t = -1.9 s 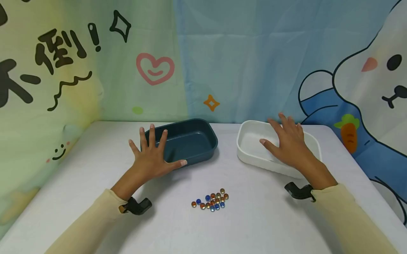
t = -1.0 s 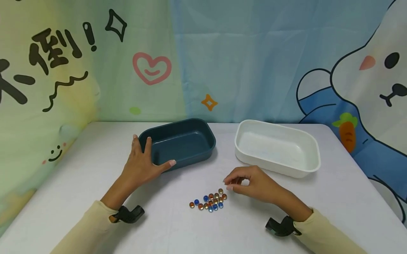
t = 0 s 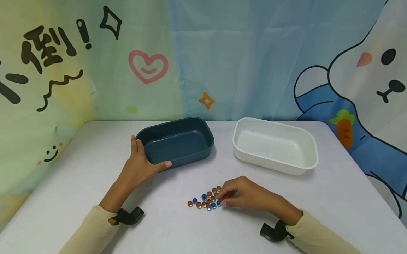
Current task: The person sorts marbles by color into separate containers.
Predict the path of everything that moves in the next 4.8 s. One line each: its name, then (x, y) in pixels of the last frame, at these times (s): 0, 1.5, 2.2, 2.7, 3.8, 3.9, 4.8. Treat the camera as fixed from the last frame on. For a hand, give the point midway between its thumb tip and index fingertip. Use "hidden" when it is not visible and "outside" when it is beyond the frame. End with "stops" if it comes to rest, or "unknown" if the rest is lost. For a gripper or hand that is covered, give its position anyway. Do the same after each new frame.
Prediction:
blue glass marble: (219, 203) hidden hidden hidden hidden hidden (226, 154)
right hand: (223, 200) (221, 205) (223, 203) (223, 203) (226, 197) (227, 196) (230, 153)

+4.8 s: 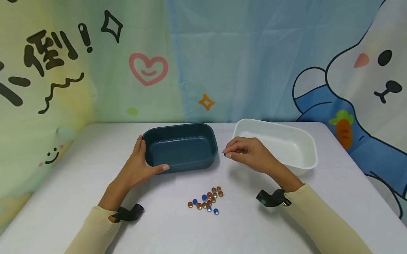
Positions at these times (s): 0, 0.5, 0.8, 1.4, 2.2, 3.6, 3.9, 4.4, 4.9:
blue glass marble: (225, 155) (219, 142) hidden hidden hidden hidden hidden (169, 159) (169, 159)
right hand: (230, 154) (224, 140) (217, 134) (206, 125) (204, 124) (206, 127) (207, 131) (208, 150) (212, 176)

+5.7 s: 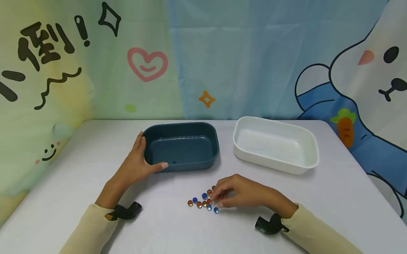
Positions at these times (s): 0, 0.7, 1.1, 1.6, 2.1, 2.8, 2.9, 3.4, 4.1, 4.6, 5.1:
right hand: (219, 201) (217, 207) (217, 209) (217, 210) (217, 207) (213, 182) (212, 177) (208, 149) (207, 129) (206, 127) (204, 125)

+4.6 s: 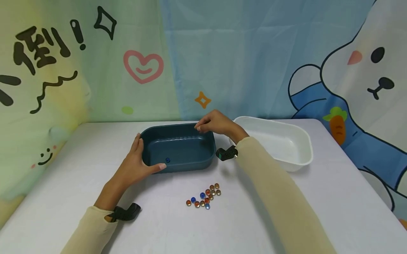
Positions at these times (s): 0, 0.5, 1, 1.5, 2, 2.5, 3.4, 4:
right hand: (203, 127) (201, 126) (201, 127) (201, 128) (200, 128) (200, 128) (192, 148) (196, 180)

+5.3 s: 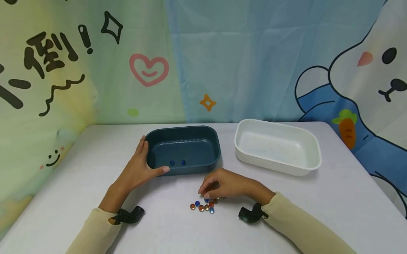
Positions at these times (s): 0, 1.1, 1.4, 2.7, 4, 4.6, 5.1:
blue glass marble: (207, 200) hidden hidden (206, 177) (201, 145) hidden hidden
right hand: (207, 193) (209, 192) (209, 191) (211, 175) (206, 142) (204, 133) (203, 129)

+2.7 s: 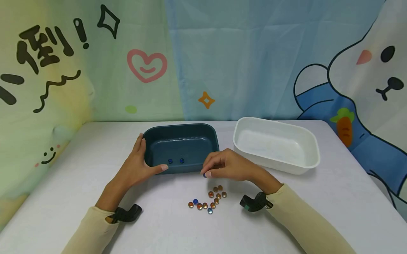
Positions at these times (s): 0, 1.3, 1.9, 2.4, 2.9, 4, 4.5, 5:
blue glass marble: (205, 175) (200, 143) hidden hidden hidden hidden (161, 148) (161, 148)
right hand: (209, 173) (205, 140) (202, 131) (202, 127) (200, 126) (200, 129) (196, 140) (192, 166)

